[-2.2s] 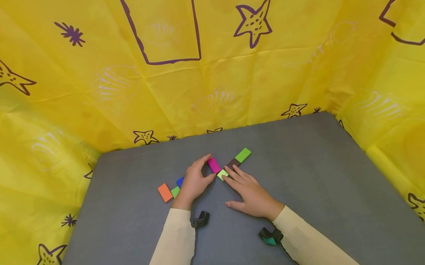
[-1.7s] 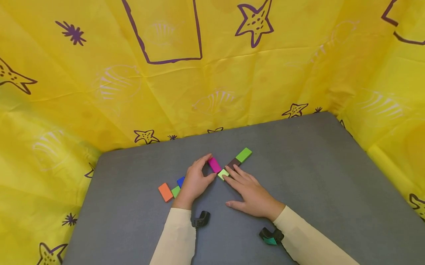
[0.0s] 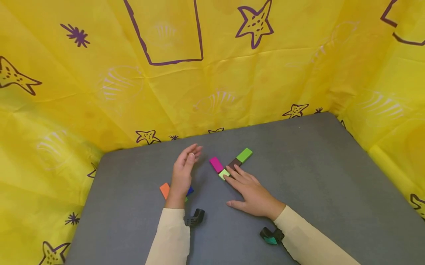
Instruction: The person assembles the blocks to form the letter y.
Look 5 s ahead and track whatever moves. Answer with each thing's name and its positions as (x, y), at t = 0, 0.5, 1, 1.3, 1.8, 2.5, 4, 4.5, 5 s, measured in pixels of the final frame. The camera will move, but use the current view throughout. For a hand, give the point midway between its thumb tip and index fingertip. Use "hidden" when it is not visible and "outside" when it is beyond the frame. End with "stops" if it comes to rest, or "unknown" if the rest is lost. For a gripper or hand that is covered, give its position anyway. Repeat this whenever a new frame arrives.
orange block: (165, 191) (165, 191) (165, 191) (165, 191) (165, 191) (166, 192) (159, 182) (161, 180) (167, 176)
left hand: (192, 150) (164, 149) (140, 155) (138, 165) (143, 176) (164, 187) (157, 183) (159, 180) (165, 176)

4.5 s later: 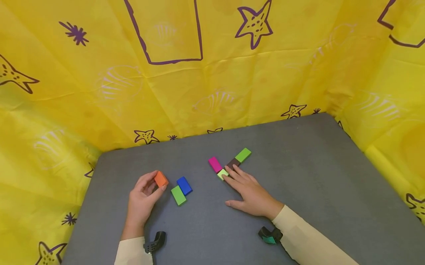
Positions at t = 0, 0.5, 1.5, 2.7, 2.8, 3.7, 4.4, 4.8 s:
orange block: (161, 180) (166, 175) (182, 162) (203, 150) (204, 150) (205, 152) stops
left hand: (158, 180) (163, 176) (179, 162) (201, 149) (202, 149) stops

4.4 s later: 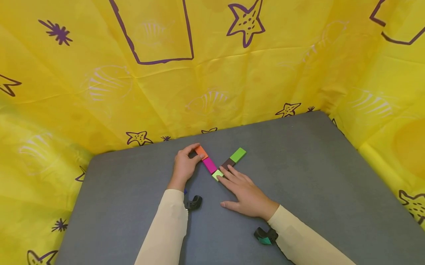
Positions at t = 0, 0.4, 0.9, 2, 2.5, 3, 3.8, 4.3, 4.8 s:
left hand: (198, 149) (199, 149) (198, 149) (160, 140) (149, 153) (143, 164) (170, 181) (174, 187) (175, 186)

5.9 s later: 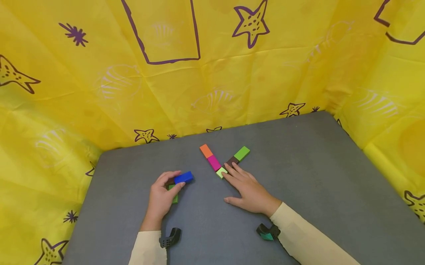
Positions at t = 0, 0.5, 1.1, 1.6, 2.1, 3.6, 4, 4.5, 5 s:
blue block: (184, 177) (184, 175) (198, 179) (206, 182) (211, 184) stops
left hand: (180, 179) (180, 177) (195, 181) (203, 184) (209, 186) (206, 186) stops

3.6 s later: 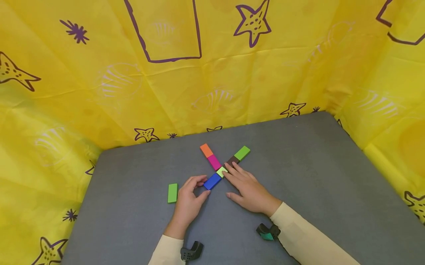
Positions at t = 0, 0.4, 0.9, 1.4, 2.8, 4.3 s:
left hand: (206, 185) (206, 185) (206, 185) (206, 185) (142, 174) (167, 189)

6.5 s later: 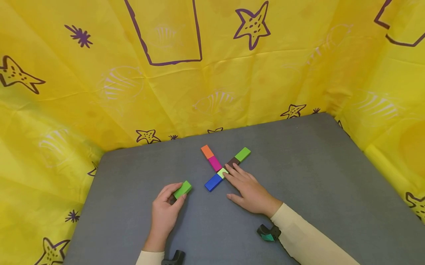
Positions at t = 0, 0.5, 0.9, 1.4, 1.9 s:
green block: (183, 190) (196, 195) (199, 194) stops
left hand: (181, 191) (196, 195) (198, 196) (192, 199) (193, 198)

